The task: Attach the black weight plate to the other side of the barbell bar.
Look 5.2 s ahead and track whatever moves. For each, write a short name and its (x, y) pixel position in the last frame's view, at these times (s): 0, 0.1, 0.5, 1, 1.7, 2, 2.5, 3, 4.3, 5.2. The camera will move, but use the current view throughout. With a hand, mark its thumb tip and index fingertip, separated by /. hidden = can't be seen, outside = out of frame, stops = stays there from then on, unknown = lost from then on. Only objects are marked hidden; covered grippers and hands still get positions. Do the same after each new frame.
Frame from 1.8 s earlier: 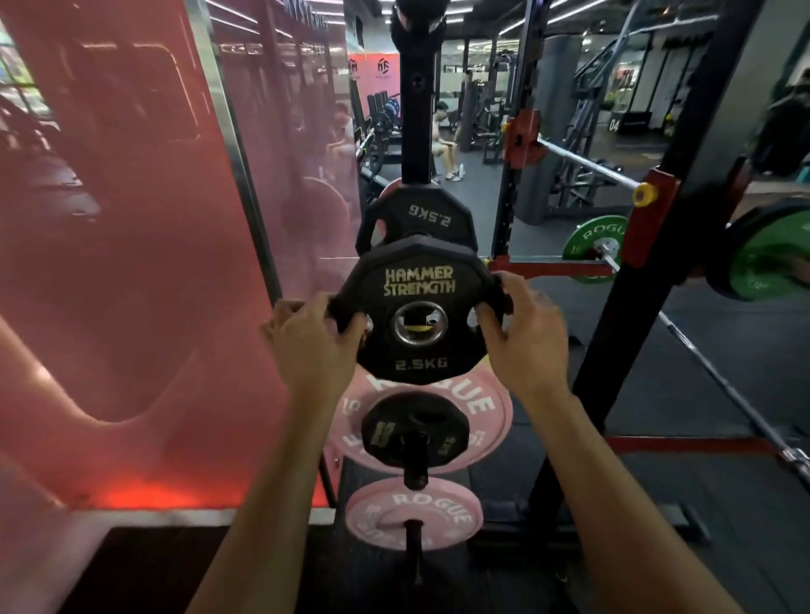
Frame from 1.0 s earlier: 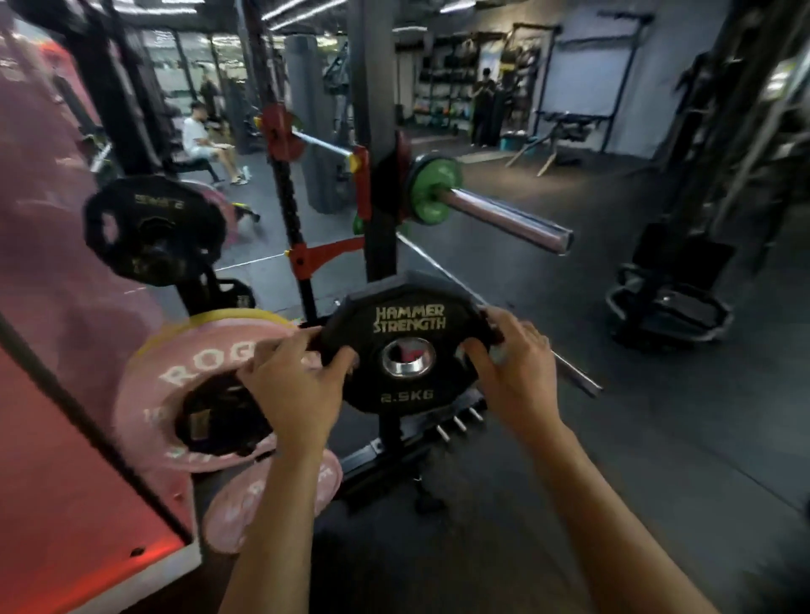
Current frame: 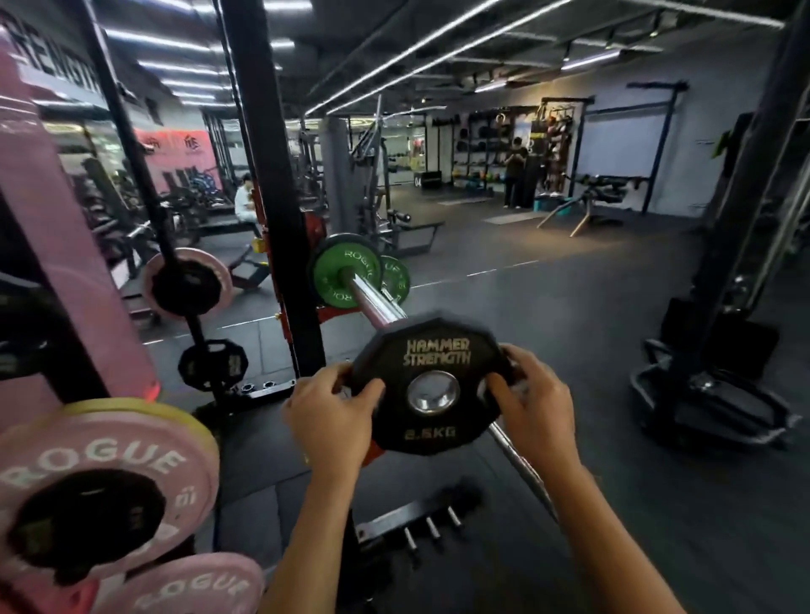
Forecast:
black 2.5 kg weight plate: (430, 385) (430, 376) (421, 364) (414, 351) (388, 319) (362, 290) (350, 274) stops
left hand: (380, 379)/(362, 370) (382, 371)/(366, 364) (379, 360)/(363, 358) (380, 356)/(343, 351) (372, 317)/(321, 311) (347, 287)/(309, 282) (333, 274)/(296, 261) (337, 281)/(307, 270) outside outside
right hand: (490, 379)/(495, 349) (486, 368)/(489, 341) (473, 351)/(474, 328) (458, 342)/(467, 312) (420, 308)/(441, 289) (388, 279)/(410, 271) (369, 264)/(388, 253) (384, 271)/(393, 256) (190, 544)/(221, 477) outside

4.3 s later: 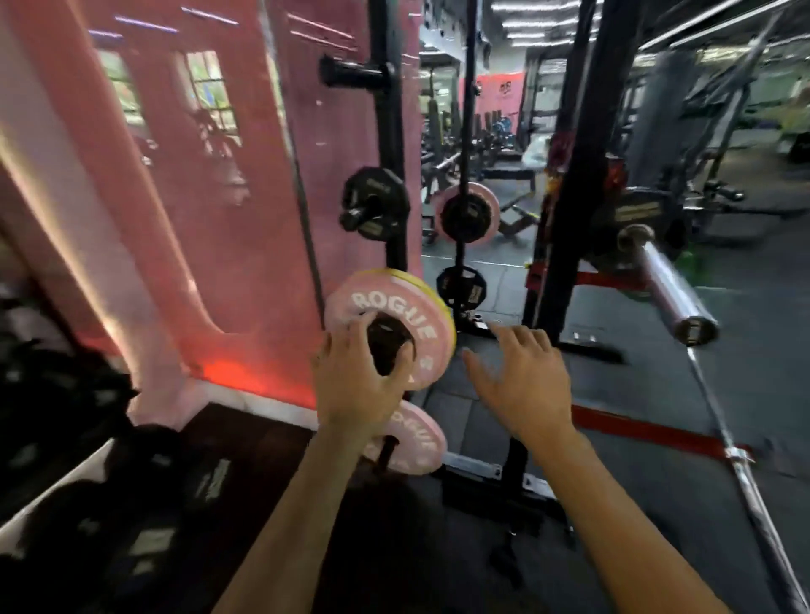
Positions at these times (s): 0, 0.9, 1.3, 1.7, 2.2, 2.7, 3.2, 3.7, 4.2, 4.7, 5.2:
black 2.5 kg weight plate: (375, 203) (375, 203) (375, 203) (375, 203) (378, 205) (358, 214) (338, 263) (438, 360) (633, 398) (681, 346) (698, 333)
left hand: (405, 346)/(372, 321) (310, 259)/(293, 243) (321, 225)/(309, 216) (337, 199)/(330, 189) (354, 199)/(351, 189) (330, 204)/(329, 209) (308, 250)/(310, 245) (409, 320)/(417, 314) (590, 359)/(580, 339) (629, 315)/(619, 303) (645, 311)/(620, 309)
right hand: (468, 353)/(491, 331) (349, 251)/(371, 241) (383, 216)/(399, 207) (395, 207)/(412, 196) (399, 212)/(409, 201) (387, 214)/(392, 199) (368, 272)/(379, 248) (484, 401)/(516, 368) (725, 457)/(776, 417) (769, 382)/(804, 339) (783, 347)/(795, 313)

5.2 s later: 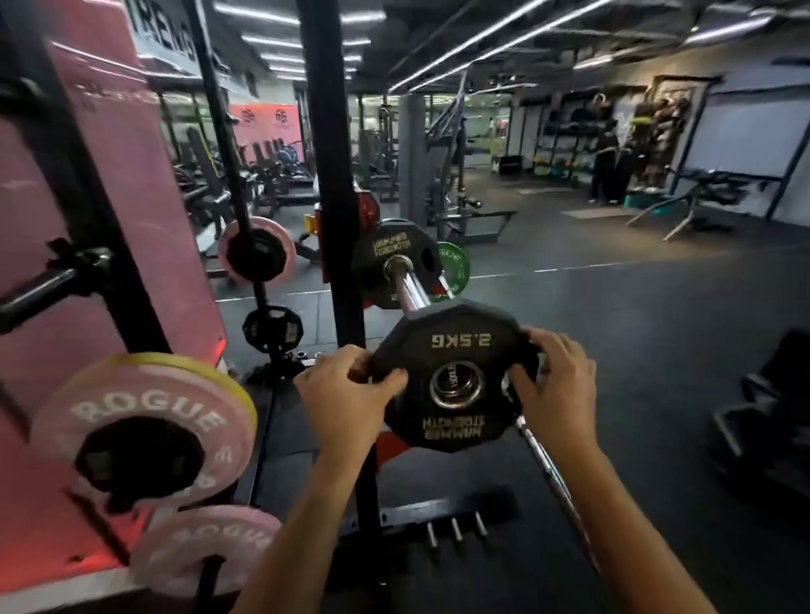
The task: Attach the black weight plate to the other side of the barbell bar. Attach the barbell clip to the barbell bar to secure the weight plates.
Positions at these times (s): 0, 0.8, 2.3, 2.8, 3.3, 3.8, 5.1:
black 2.5 kg weight plate: (454, 377) (444, 357) (400, 274) stops
left hand: (401, 370)/(379, 372) (414, 362)/(345, 334) (384, 274)/(343, 268) (408, 351)/(366, 333) (385, 456)/(337, 406) outside outside
right hand: (519, 370)/(518, 336) (491, 347)/(531, 300) (423, 268)/(453, 260) (479, 343)/(500, 317) (497, 444)/(531, 398) outside (19, 355)/(60, 312)

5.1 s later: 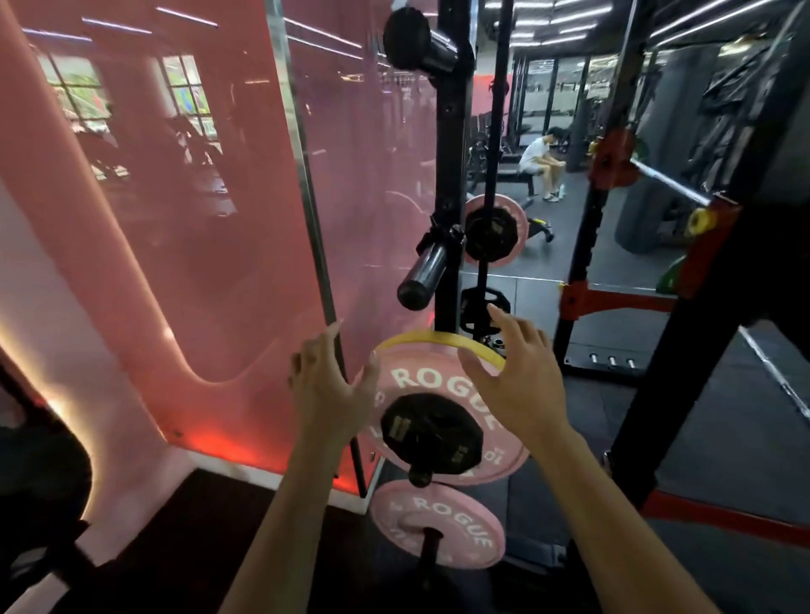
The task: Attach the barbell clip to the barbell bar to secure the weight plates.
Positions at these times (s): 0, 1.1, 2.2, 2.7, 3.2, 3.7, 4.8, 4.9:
black barbell clip: (442, 243) (448, 250) (453, 429) outside outside outside outside outside
left hand: (373, 355)/(339, 322) (428, 256)/(430, 226) (429, 461)/(429, 369) outside outside outside outside outside
right hand: (464, 349)/(493, 306) (449, 273)/(467, 237) (424, 482)/(494, 407) outside outside outside outside outside

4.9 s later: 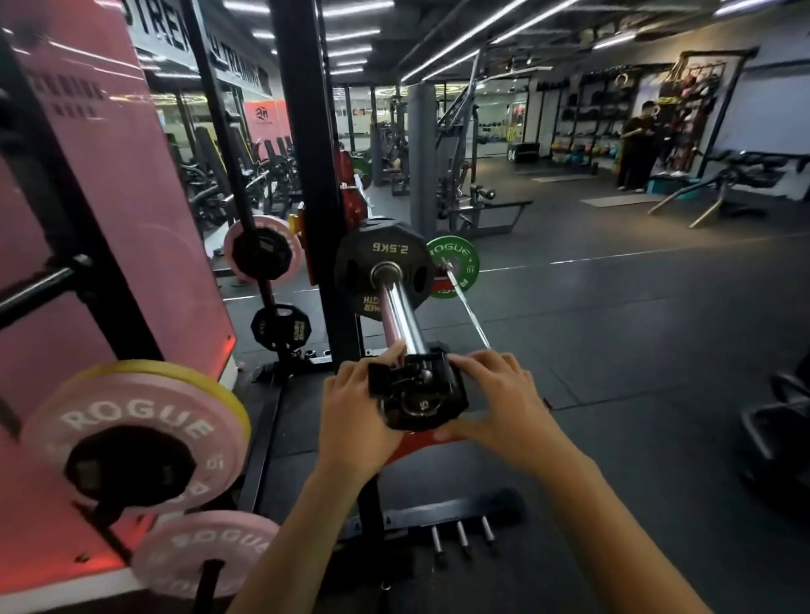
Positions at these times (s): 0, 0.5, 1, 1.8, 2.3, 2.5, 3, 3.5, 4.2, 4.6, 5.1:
black barbell clip: (419, 390) (418, 393) (421, 399) (395, 315) (385, 284) stops
left hand: (408, 404)/(397, 345) (431, 405)/(395, 342) (410, 445)/(378, 392) (391, 343)/(370, 312) (384, 308)/(362, 277) (384, 297)/(364, 277) (388, 284)/(371, 241) (387, 290)/(386, 244) (382, 282)/(373, 256) (384, 284)/(376, 260) (393, 325)/(364, 280)
right hand: (432, 428)/(441, 350) (433, 430)/(445, 345) (444, 443)/(451, 364) (419, 352)/(419, 294) (408, 308)/(404, 261) (407, 295)/(403, 259) (400, 300)/(399, 258) (400, 295)/(402, 261) (389, 284)/(396, 248) (390, 277)/(397, 255) (405, 306)/(425, 261)

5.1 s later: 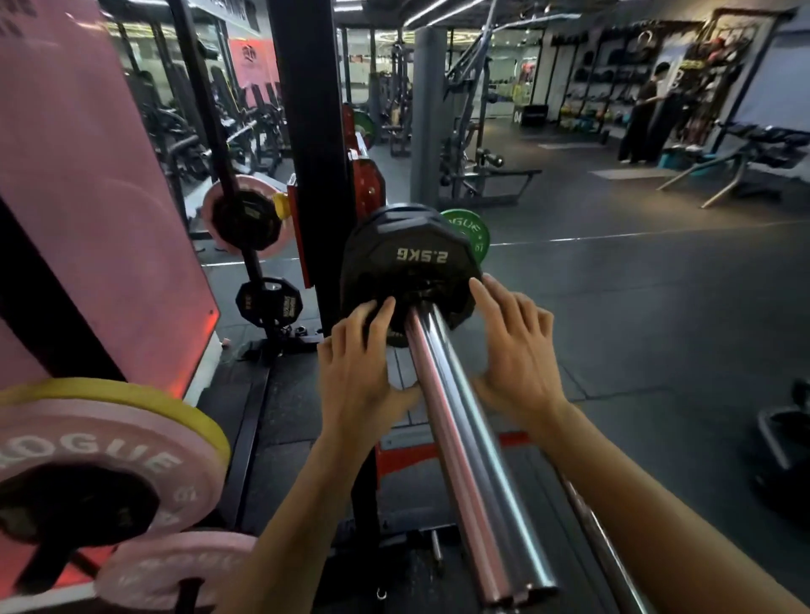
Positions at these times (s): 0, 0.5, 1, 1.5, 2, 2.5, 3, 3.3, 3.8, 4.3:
left hand: (428, 373)/(385, 303) (489, 568)/(404, 448) outside unknown
right hand: (447, 347)/(478, 280) (524, 540)/(563, 422) unknown

